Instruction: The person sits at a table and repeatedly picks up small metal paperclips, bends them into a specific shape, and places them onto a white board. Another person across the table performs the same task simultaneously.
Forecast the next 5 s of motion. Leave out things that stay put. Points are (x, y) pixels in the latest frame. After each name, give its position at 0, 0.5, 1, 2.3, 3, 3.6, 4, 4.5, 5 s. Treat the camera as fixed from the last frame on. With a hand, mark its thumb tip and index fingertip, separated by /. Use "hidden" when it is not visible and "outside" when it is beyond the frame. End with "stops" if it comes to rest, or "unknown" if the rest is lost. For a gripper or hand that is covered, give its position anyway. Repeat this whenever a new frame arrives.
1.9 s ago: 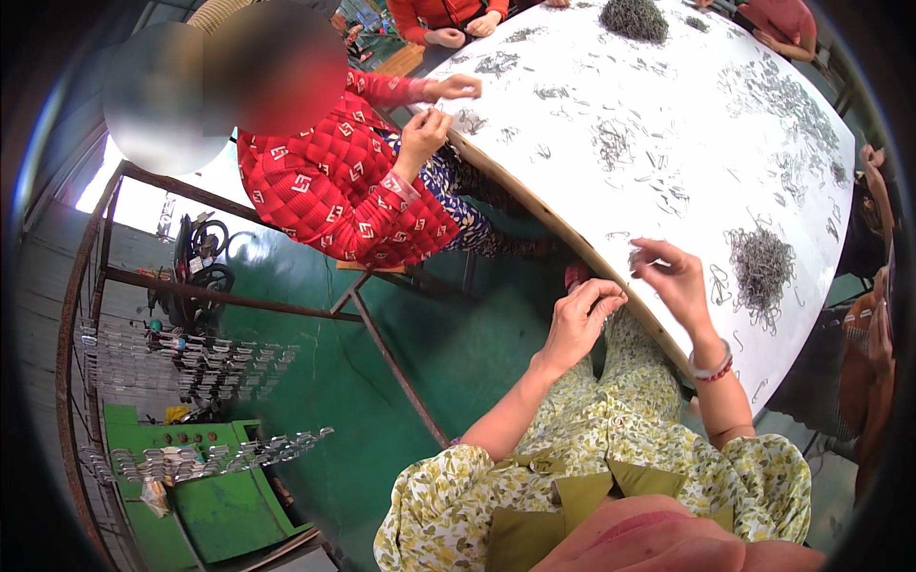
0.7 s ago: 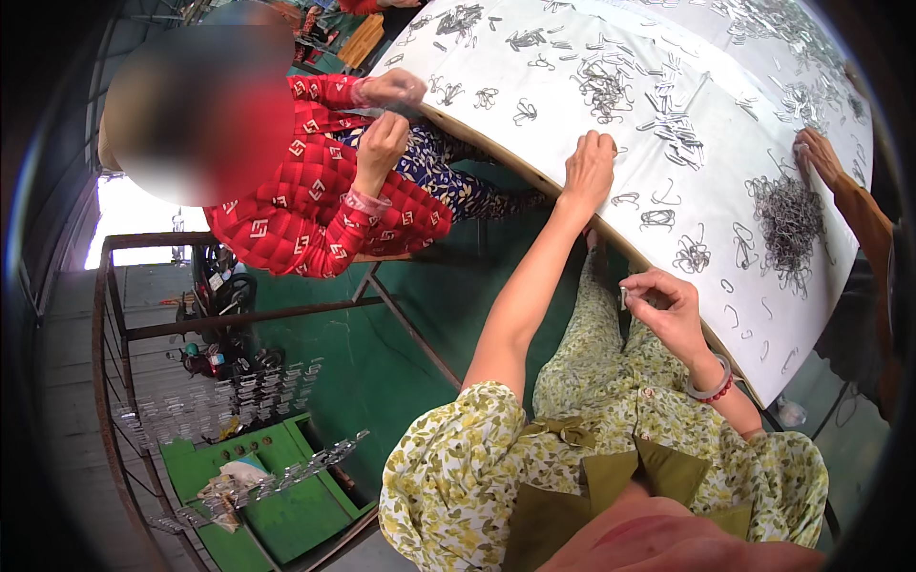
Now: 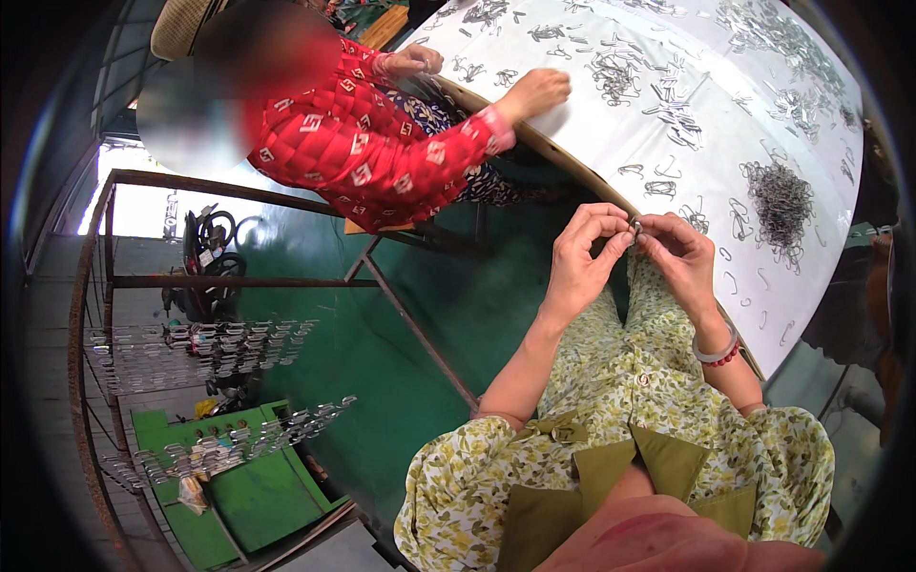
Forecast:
chain of linked metal clips and hooks: (634, 229) (642, 245) (656, 247) (657, 243) (652, 233) (661, 208) (659, 218) (667, 206) (636, 172)
left hand: (627, 234)/(627, 225) (637, 230)/(637, 227) (649, 244)/(649, 240) (610, 198)/(611, 195) (637, 126)/(633, 123) (656, 206)/(651, 202) (658, 209)/(657, 204) (662, 201)/(656, 196) (632, 143)/(630, 141)
right hand: (644, 239)/(638, 219) (692, 171)/(688, 156) (697, 143)/(692, 136) (666, 245)/(667, 231) (660, 240)/(660, 225) (667, 217)/(665, 201) (684, 205)/(684, 178) (695, 137)/(690, 136) (676, 125)/(671, 114)

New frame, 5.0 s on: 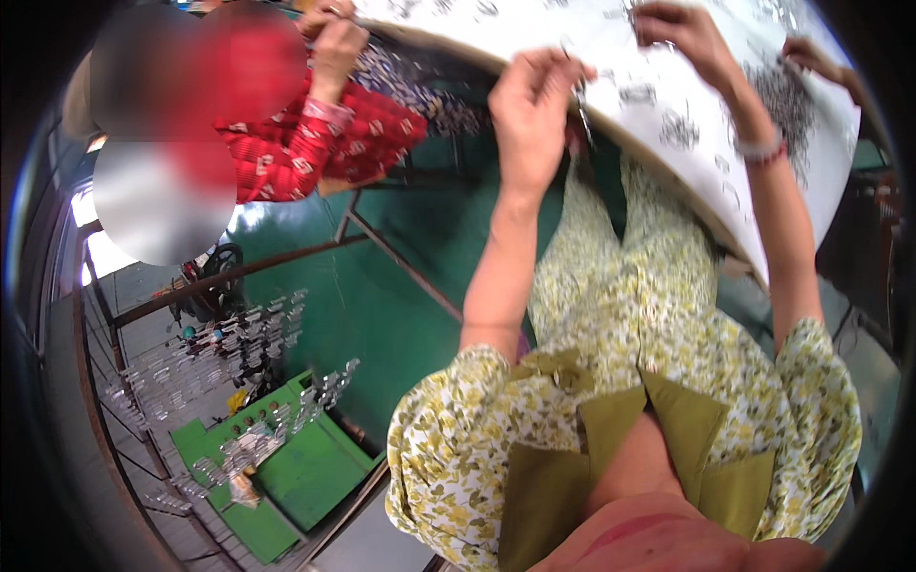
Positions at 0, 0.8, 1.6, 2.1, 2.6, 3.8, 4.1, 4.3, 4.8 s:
chain of linked metal clips and hooks: (582, 107) (602, 140) (624, 161) (627, 160) (591, 133) (347, 111) (318, 229) (294, 302) (269, 379)
left hand: (570, 70)/(567, 67) (594, 151)/(592, 144) (551, 19)/(551, 20) (588, 46)/(587, 47) (585, 98)/(576, 94) (222, 111)/(213, 111) (165, 212)/(157, 204) (148, 297)/(144, 281) (143, 417)/(138, 416)
right hand: (637, 28)/(627, 15) (615, 131)/(605, 106) (632, 164)/(624, 144) (638, 153)/(626, 130) (600, 107)/(590, 85) (675, 27)/(676, 26) (703, 30)/(702, 25) (706, 5)/outside outside

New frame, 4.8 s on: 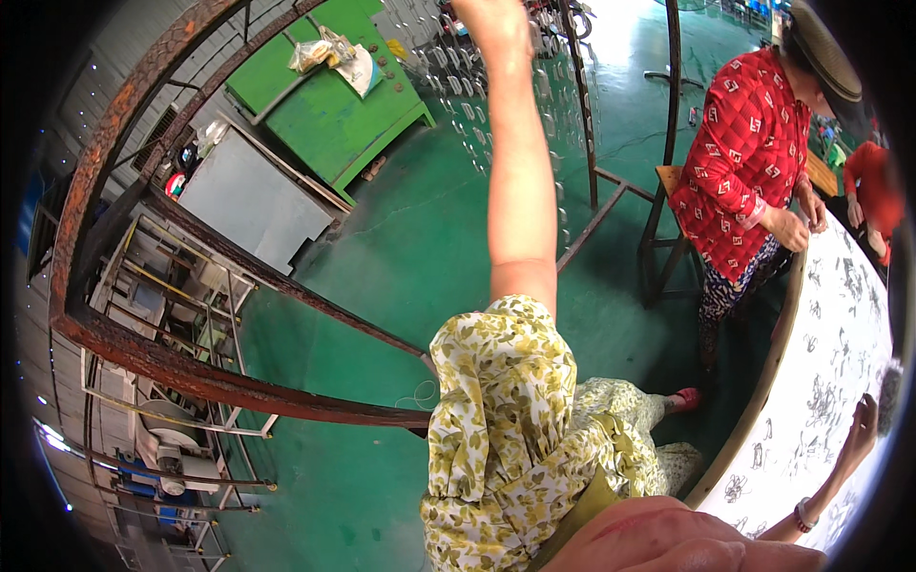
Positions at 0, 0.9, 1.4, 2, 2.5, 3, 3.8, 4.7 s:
chain of linked metal clips and hooks: (551, 136) (444, 84) hidden hidden hidden hidden hidden hidden
chain of linked metal clips and hooks: hidden hidden hidden (688, 482) (758, 480) (753, 481) (760, 468) (749, 440)
left hand: outside outside outside (802, 393)/(801, 386) (807, 404)/(808, 398) (784, 446)/(783, 443) (761, 464)/(761, 459) (747, 441)/(749, 440)
right hand: (863, 404)/(869, 393) (873, 395)/(880, 383) (839, 461)/(846, 451) (693, 486)/(701, 479) (757, 485)/(767, 476) (749, 486)/(762, 477) (751, 474)/(768, 471) (780, 462)/(789, 454)

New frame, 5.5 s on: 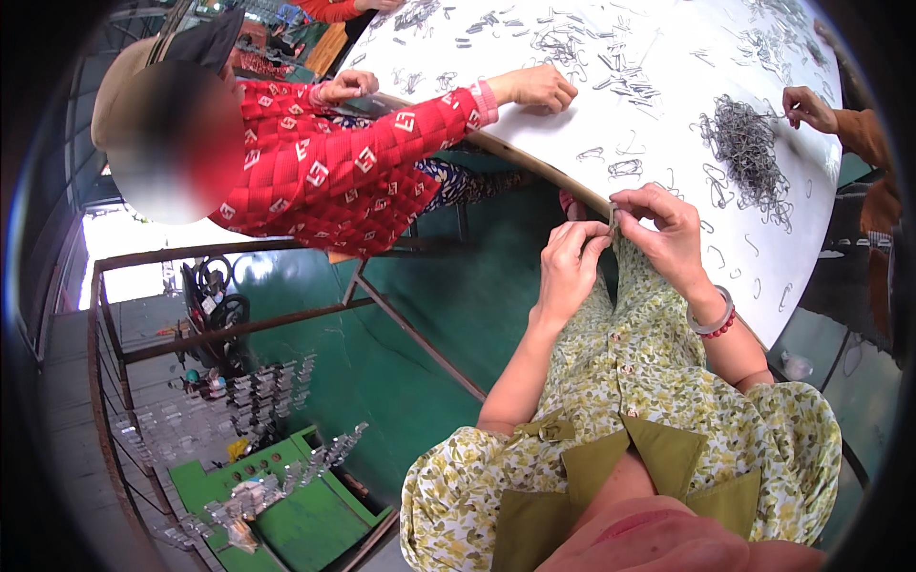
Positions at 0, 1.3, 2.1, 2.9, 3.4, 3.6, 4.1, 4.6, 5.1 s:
chain of linked metal clips and hooks: (613, 222) (612, 232) (604, 207) (593, 246) (612, 256) (596, 242) (593, 249) (596, 239) (602, 258)
left hand: (605, 238)/(601, 234) (547, 110)/(547, 113) (597, 214)/(596, 206) (584, 230)/(583, 227) (604, 244)/(603, 239) (588, 245)/(589, 241) (581, 248)/(578, 246) (588, 247)/(580, 234) (552, 147)/(549, 146)
right hand: (624, 214)/(616, 198) (624, 233)/(616, 219) (618, 215)/(610, 202) (658, 100)/(658, 103) (661, 107)/(657, 103) (648, 121)/(638, 109) (610, 235)/(602, 211) (609, 235)/(603, 217) (613, 253)/(603, 239)

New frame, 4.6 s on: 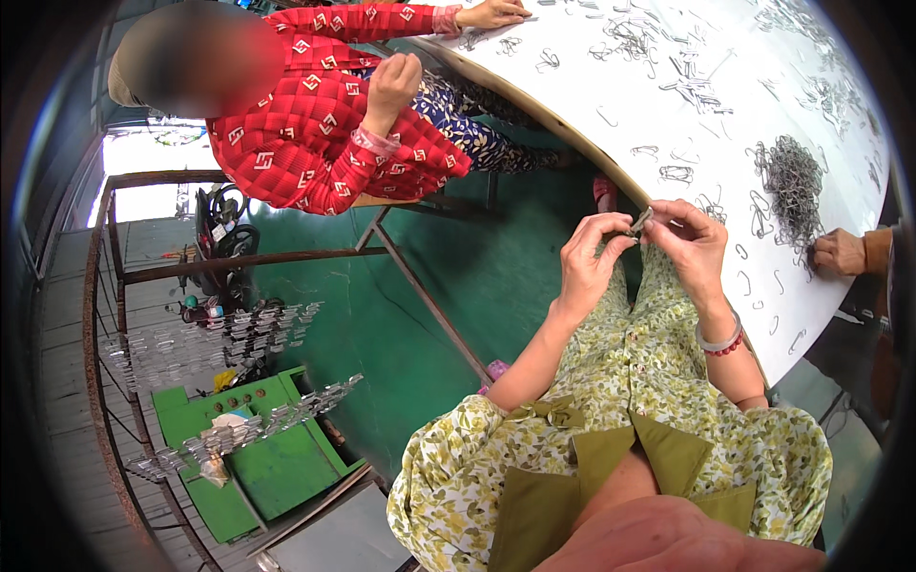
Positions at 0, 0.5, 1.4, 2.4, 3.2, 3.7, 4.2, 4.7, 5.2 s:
chain of linked metal clips and hooks: (637, 226) (640, 247) (654, 235) (652, 227) (644, 240) (646, 240) (641, 234) (650, 237) (632, 220)
left hand: (627, 233)/(621, 218) (600, 123)/(597, 120) (649, 227)/(649, 221) (646, 237)/(642, 231) (617, 173)/(624, 181) (646, 78)/(640, 75) (608, 137)/(609, 136) (646, 237)/(642, 231) (625, 216)/(627, 211)
right hand: (652, 225)/(649, 205) (652, 245)/(645, 228) (669, 233)/(668, 210) (663, 230)/(661, 213) (649, 250)/(647, 230) (654, 254)/(649, 235) (652, 233)/(648, 216) (663, 243)/(661, 229) (734, 121)/(732, 111)

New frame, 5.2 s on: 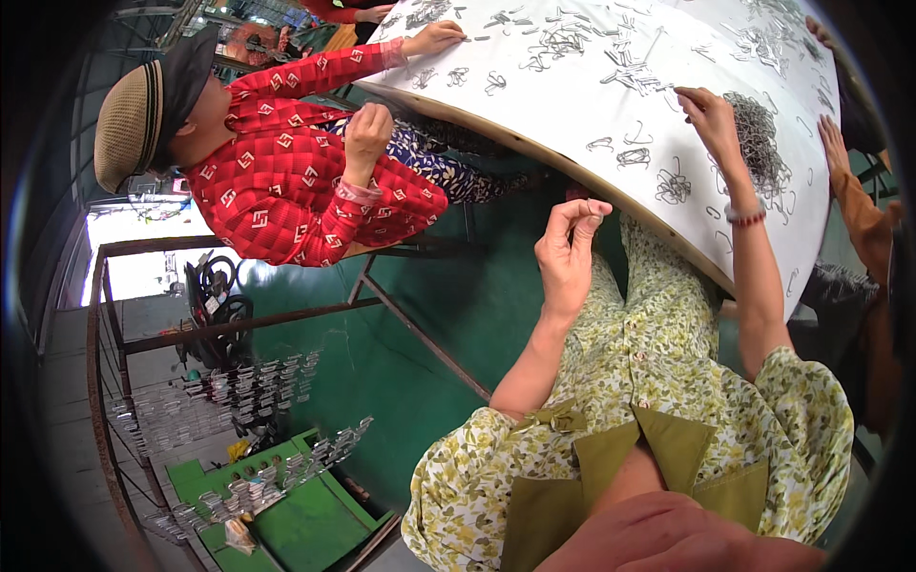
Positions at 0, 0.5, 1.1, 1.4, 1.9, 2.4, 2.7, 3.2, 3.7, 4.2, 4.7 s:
chain of linked metal clips and hooks: (601, 217) (583, 249) (605, 222) (608, 234) (603, 266) (583, 267) (580, 290) (586, 279) (585, 273) (587, 248) (587, 265)
left hand: (594, 215)/(595, 210) (579, 248)/(576, 246) (601, 236)/(595, 231) (602, 249)/(593, 234) (548, 70)/(547, 70) (548, 99)/(548, 94) (536, 92)/(534, 88) (564, 270)/(564, 260) (579, 245)/(578, 240) (577, 246)/(576, 241) (586, 243)/(584, 235)
right hand: (681, 98)/(677, 89) (687, 106)/(680, 95) (611, 221)/(601, 200) (615, 230)/(609, 207) (610, 268)/(602, 253) (594, 272)/(586, 260) (587, 288)/(581, 277) (596, 275)/(588, 260) (595, 251)/(588, 219) (684, 106)/(686, 105) (605, 204)/(599, 185)

